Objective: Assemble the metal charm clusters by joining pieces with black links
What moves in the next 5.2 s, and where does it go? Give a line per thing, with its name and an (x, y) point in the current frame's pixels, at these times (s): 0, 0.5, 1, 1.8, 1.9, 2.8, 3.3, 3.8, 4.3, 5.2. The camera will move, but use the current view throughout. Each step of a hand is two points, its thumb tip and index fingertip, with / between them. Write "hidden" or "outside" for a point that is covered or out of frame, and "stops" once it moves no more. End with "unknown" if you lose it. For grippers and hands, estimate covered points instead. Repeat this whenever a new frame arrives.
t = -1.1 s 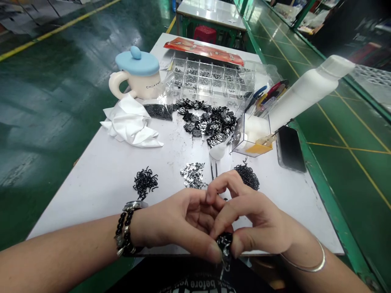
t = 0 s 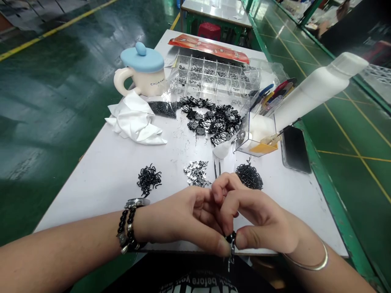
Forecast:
black and silver charm cluster: (231, 245) (230, 248) (229, 250) (229, 235) (226, 221) (223, 206) (223, 199) (221, 193) stops
small curved black link: hidden hidden hidden hidden hidden (250, 192) (250, 196) (232, 195) stops
left hand: (229, 264)/(229, 228) (228, 263)/(230, 233) (228, 273)/(238, 236) (224, 242)/(241, 207) (222, 226)/(238, 200) (222, 206)/(233, 191) (222, 198)/(230, 186) (222, 194)/(227, 180) (221, 191)/(226, 180) (219, 189)/(226, 180)
right hand: (234, 254)/(227, 236) (232, 255)/(227, 239) (238, 260)/(222, 244) (277, 191)/(271, 182) (280, 189)/(279, 185) (254, 192)/(253, 194) (257, 200)/(257, 199) (237, 200)/(239, 199) (236, 199)/(243, 193) (234, 196)/(234, 192)

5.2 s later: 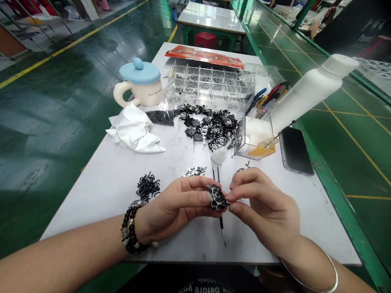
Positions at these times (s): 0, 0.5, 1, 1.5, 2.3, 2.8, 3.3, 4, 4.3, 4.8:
black and silver charm cluster: (217, 198) (218, 198) (217, 194) (215, 191) (216, 192) (216, 192) (216, 192) (215, 209) (214, 214) (214, 212)
left hand: (213, 197)/(222, 187) (218, 198)/(223, 188) (217, 192)/(218, 186) (214, 191)/(217, 186) (215, 191)/(217, 186) (214, 191)/(219, 187) (212, 190)/(220, 186) (210, 221)/(229, 204) (210, 219)/(227, 213) (210, 218)/(221, 212)
right hand: (230, 203)/(229, 199) (230, 200)/(228, 202) (226, 194)/(230, 202) (227, 194)/(227, 199) (227, 196)/(225, 195) (231, 197)/(228, 191) (226, 204)/(233, 168) (220, 217)/(217, 208) (218, 222)/(217, 214) (218, 220)/(218, 209)

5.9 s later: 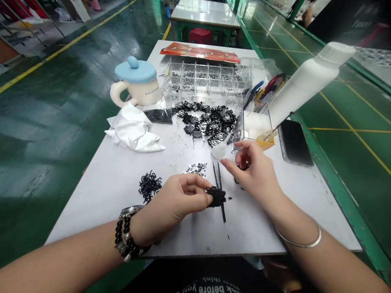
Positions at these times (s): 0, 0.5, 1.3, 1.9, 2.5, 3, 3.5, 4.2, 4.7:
small translucent glue bottle: (219, 150) (238, 150) (273, 179) (272, 180) (286, 182) (272, 192) (284, 159) (221, 150) (221, 150)
thin dark applicator stick: (277, 127) (277, 127) hidden hidden hidden hidden hidden (282, 126) (277, 139)
right hand: (224, 161)/(235, 147) (230, 149)/(233, 150) (265, 180)/(275, 185) (264, 178)/(268, 183) (280, 181)/(281, 185) (263, 199)/(265, 189) (285, 158)/(287, 158) (283, 126)/(289, 109) unknown

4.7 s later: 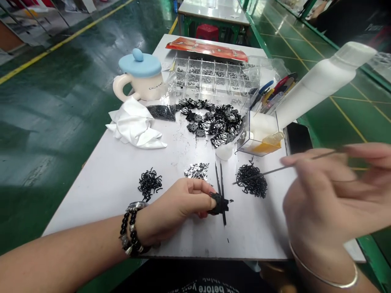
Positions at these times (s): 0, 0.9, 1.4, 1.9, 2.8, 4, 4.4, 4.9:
thin dark applicator stick: (286, 141) (269, 184) hidden hidden (266, 178) (271, 189) (265, 193) (273, 192)

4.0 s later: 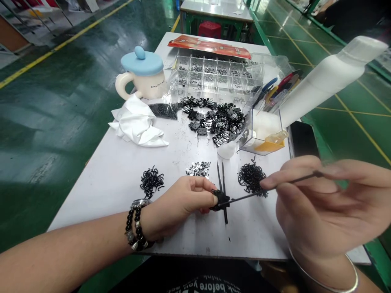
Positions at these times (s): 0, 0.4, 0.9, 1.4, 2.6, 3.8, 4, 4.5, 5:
thin dark applicator stick: (275, 187) (269, 191) (277, 191) (335, 127) (296, 131) stops
left hand: (220, 202)/(217, 196) (221, 202)/(218, 197) (219, 202)/(218, 196) (218, 203)/(217, 195) (220, 200)/(216, 193) (220, 198)/(217, 193) (219, 199)/(218, 193) (222, 198)/(219, 193) (220, 196)/(231, 194)
right hand: (275, 185)/(341, 176) (267, 194)/(315, 181) (276, 188)/(347, 175) (330, 133)/(380, 107) (219, 206)/(223, 190) (219, 204)/(223, 190) (220, 204)/(223, 190) (221, 207)/(223, 190) (231, 216)/(226, 186)

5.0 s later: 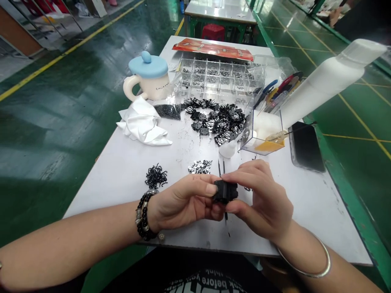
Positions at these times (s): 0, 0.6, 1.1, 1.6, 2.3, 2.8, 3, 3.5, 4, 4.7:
black and silver charm cluster: (225, 192) (228, 194) (227, 194) (219, 211) hidden hidden hidden hidden hidden hidden
black and silver charm cluster: hidden hidden hidden hidden hidden hidden hidden (196, 140) (216, 175) (222, 193)
left hand: (219, 190)/(230, 189) (224, 195)/(237, 195) (224, 199)/(232, 190) (213, 217)/(223, 210) (225, 207)/(231, 186) (203, 148)/(212, 141) (203, 132)/(207, 129) (195, 144)/(198, 137) (222, 180)/(213, 169) (227, 210)/(229, 185)
right hand: (229, 207)/(225, 180) (234, 199)/(228, 184) (232, 203)/(226, 183) (234, 210)/(225, 209) unknown

